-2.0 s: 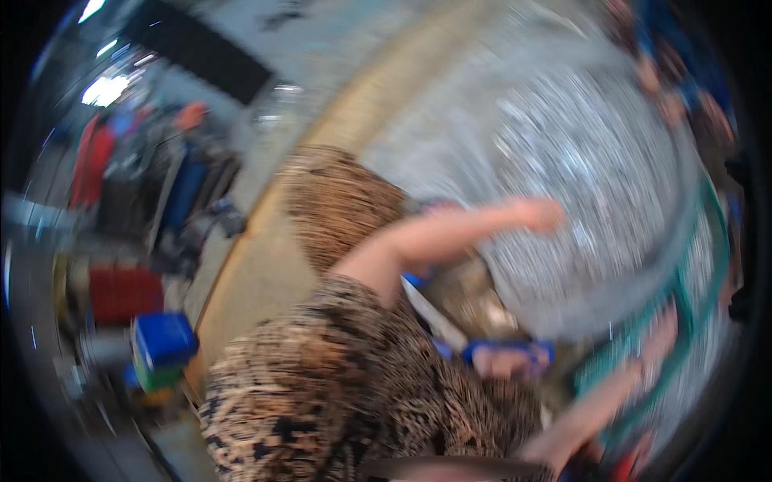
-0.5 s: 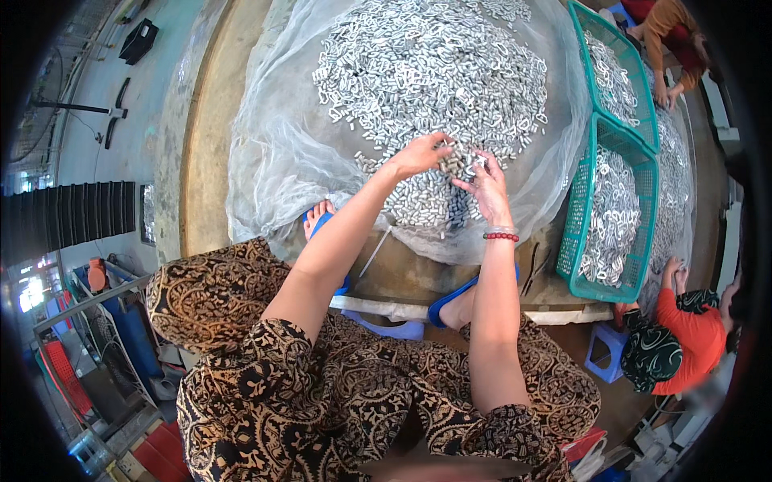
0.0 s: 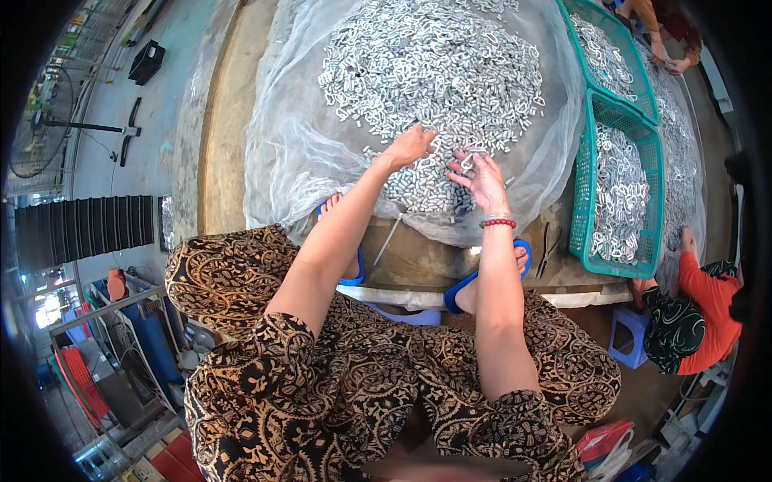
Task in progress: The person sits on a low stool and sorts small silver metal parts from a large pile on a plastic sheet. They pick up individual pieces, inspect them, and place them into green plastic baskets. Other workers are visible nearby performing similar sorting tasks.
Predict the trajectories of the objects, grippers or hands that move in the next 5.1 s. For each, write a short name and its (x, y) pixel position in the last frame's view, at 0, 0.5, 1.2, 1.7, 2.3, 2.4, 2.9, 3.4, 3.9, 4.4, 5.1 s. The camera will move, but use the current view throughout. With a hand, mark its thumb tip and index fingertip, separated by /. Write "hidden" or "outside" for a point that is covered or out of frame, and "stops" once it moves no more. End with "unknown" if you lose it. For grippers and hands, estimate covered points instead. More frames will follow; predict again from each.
handful of silver metal parts: hidden hidden (490, 166) (479, 166) (486, 168) (477, 167) (464, 170) (489, 172) (565, 144) hidden hidden
left hand: (435, 134)/(427, 137) (426, 169)/(414, 157) (447, 153)/(446, 150) (424, 131)/(421, 137) (442, 142)/(428, 137) (437, 137)/(424, 127) (476, 147)/(472, 128) (401, 135)/(399, 133) (447, 151)/(441, 128) (402, 213)/(407, 202) (407, 217)/(408, 203)
right hand: (475, 154)/(466, 148) (468, 157)/(458, 151) (493, 165)/(490, 161) (471, 169)/(478, 165) (493, 160)/(487, 158) (489, 159)/(482, 157) (479, 153)/(461, 143) (505, 158)/(488, 143) (577, 132)/(575, 125) (587, 159)/(607, 161) (477, 216)/(471, 201)

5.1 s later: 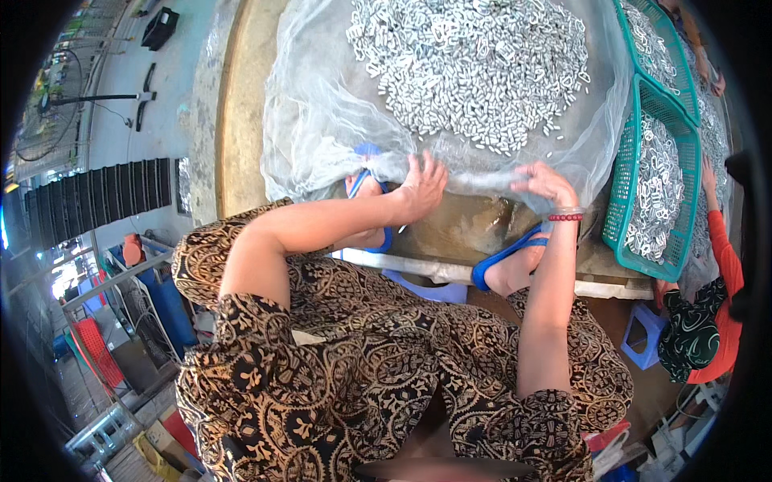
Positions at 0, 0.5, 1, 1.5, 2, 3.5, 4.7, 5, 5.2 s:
handful of silver metal parts: hidden hidden hidden hidden hidden hidden (498, 80) (511, 99) (494, 82)
left hand: (439, 188)/(441, 172) (431, 177)/(423, 164) (439, 200)/(437, 199) (434, 159)/(431, 139) (446, 152)/(437, 132) (400, 133)/(387, 121) (408, 82)/(400, 83) (428, 86)/(415, 82) (424, 74)/(423, 79)
right hand: (514, 192)/(509, 174) (531, 136)/(535, 128) (508, 162)/(510, 142) (468, 156)/(464, 128) (467, 135)/(470, 123) (469, 185)/(464, 163) (489, 72)/(493, 66) (514, 80)/(510, 88) (476, 79)/(484, 72)

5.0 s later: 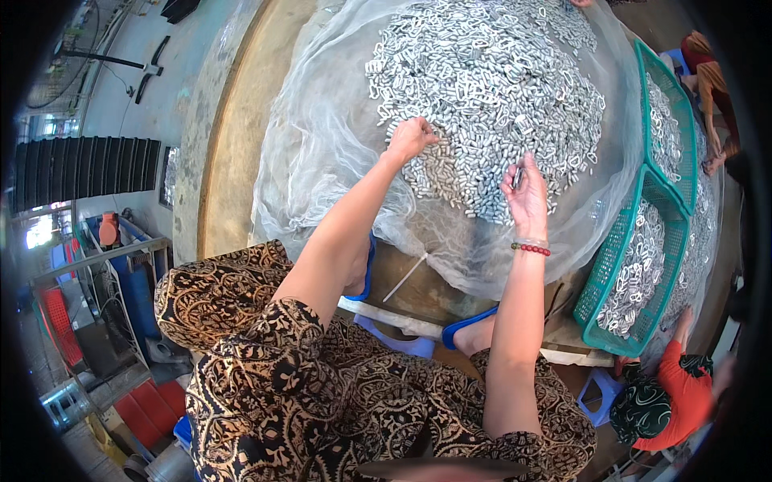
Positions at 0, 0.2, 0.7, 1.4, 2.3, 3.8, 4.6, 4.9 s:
handful of silver metal parts: (519, 176) (505, 154) (505, 165) (503, 181) (530, 184) (537, 206) hidden hidden
left hand: (438, 139)/(426, 132) (439, 131)/(436, 134) (448, 135)/(452, 136) (438, 163)/(439, 155) (442, 118)/(452, 121) (417, 118)/(439, 130) (454, 149)/(456, 130) (436, 145)/(420, 103)
right hand: (526, 158)/(520, 164) (489, 147)/(498, 140) (477, 177)/(481, 170) (505, 181)/(498, 186) (527, 173)/(528, 160) (538, 210)/(537, 187) (651, 298)/(644, 255) (540, 182)/(548, 168)

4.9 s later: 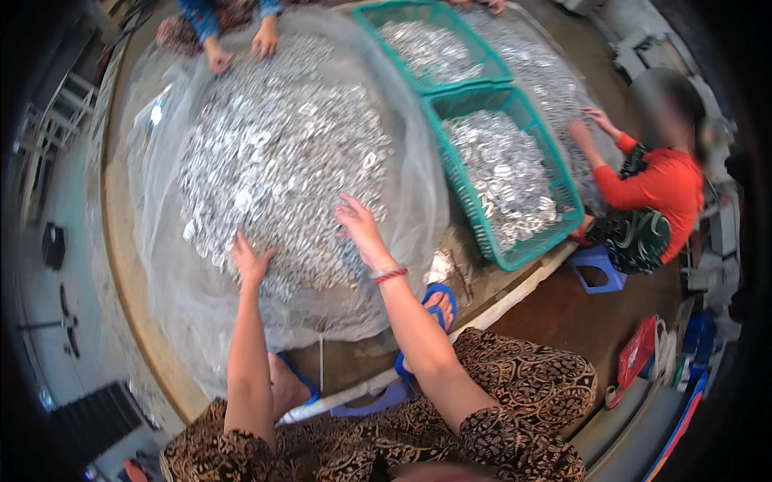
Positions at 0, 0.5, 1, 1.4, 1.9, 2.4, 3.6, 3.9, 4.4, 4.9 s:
handful of silver metal parts: hidden hidden hidden hidden (321, 241) (328, 228) (333, 248) (341, 247) (334, 252) (326, 257)
handful of silver metal parts: hidden hidden hidden hidden hidden (268, 268) (248, 267) (243, 267) (247, 269) (250, 270)
left hand: (274, 249)/(239, 229) (286, 280)/(285, 256) (272, 261)/(259, 256) (273, 259)/(269, 249) (277, 254)/(278, 257) (264, 262)/(270, 253) (291, 253)/(283, 253) (240, 255)/(244, 254) (279, 268)/(275, 260) (242, 258)/(254, 261)
right hand: (342, 212)/(342, 194) (314, 276)/(294, 248) (349, 237)/(334, 226) (320, 261)/(318, 259) (318, 238)/(315, 235) (329, 211)/(321, 212) (325, 245)/(328, 237) (336, 235)/(329, 232) (303, 252)/(296, 243) (323, 245)/(320, 246)

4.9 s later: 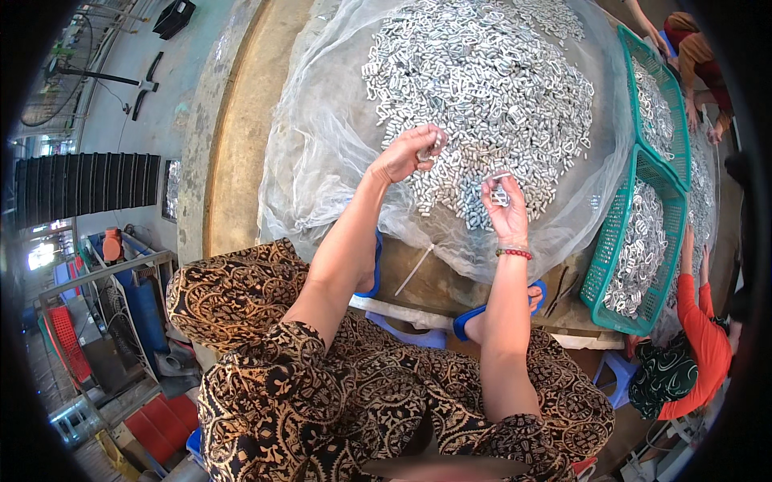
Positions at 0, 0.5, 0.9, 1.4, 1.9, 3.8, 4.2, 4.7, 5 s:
handful of silver metal parts: (499, 190) (470, 187) (486, 186) (507, 185) (506, 191) hidden (494, 197) (614, 215) hidden
handful of silver metal parts: (432, 146) (412, 137) (398, 131) (407, 137) (416, 142) (434, 157) (461, 162) hidden hidden
left hand: (435, 130)/(441, 141) (432, 162)/(425, 153) (400, 107)/(401, 127) (434, 149)/(422, 138) (423, 122)/(427, 133) (440, 136)/(438, 153) (469, 142)/(474, 148) (531, 209)/(535, 198) (451, 155)/(448, 140)
right hand: (506, 179)/(501, 178) (467, 173)/(460, 168) (470, 169)/(469, 162) (508, 170)/(502, 171) (511, 185)/(506, 160) (477, 202)/(480, 199) (508, 187)/(499, 175) (631, 229)/(620, 199) (657, 263)/(655, 232)

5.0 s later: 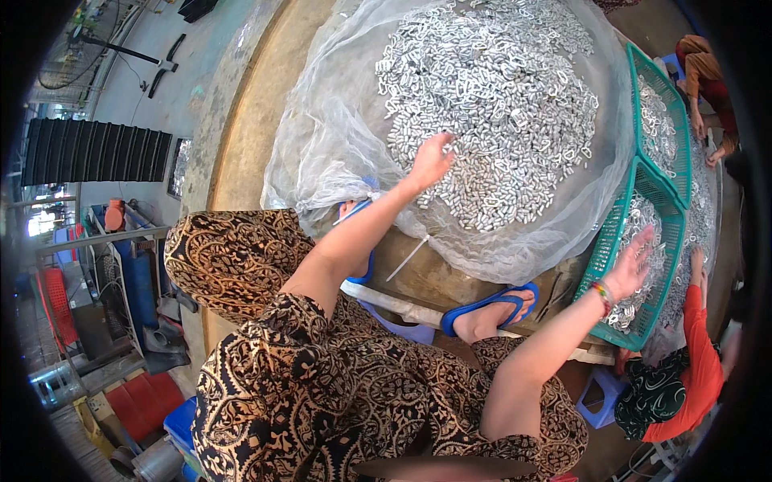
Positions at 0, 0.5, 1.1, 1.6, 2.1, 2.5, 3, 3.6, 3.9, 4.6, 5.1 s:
handful of silver metal parts: hidden hidden hidden hidden hidden (502, 200) (502, 195) (496, 187) (494, 182) (527, 196) hidden
left hand: (453, 152)/(452, 138) (428, 153)/(430, 122) (508, 180)/(506, 162) (473, 170)/(470, 167) (470, 144)/(473, 142) (467, 181)/(461, 170) (437, 127)/(451, 132) (453, 145)/(449, 149) (438, 108)/(446, 119) (444, 136)/(455, 138) (457, 164)/(450, 157)
right hand: (651, 272)/(650, 242) (492, 183)/(512, 154) (501, 192)/(508, 166) (515, 177)/(527, 157) (486, 213)/(491, 206) (494, 205)/(506, 192) (502, 190)/(499, 184) (475, 177)/(486, 175) (490, 180)/(492, 172) (530, 192)/(530, 175) (490, 164)/(486, 155)

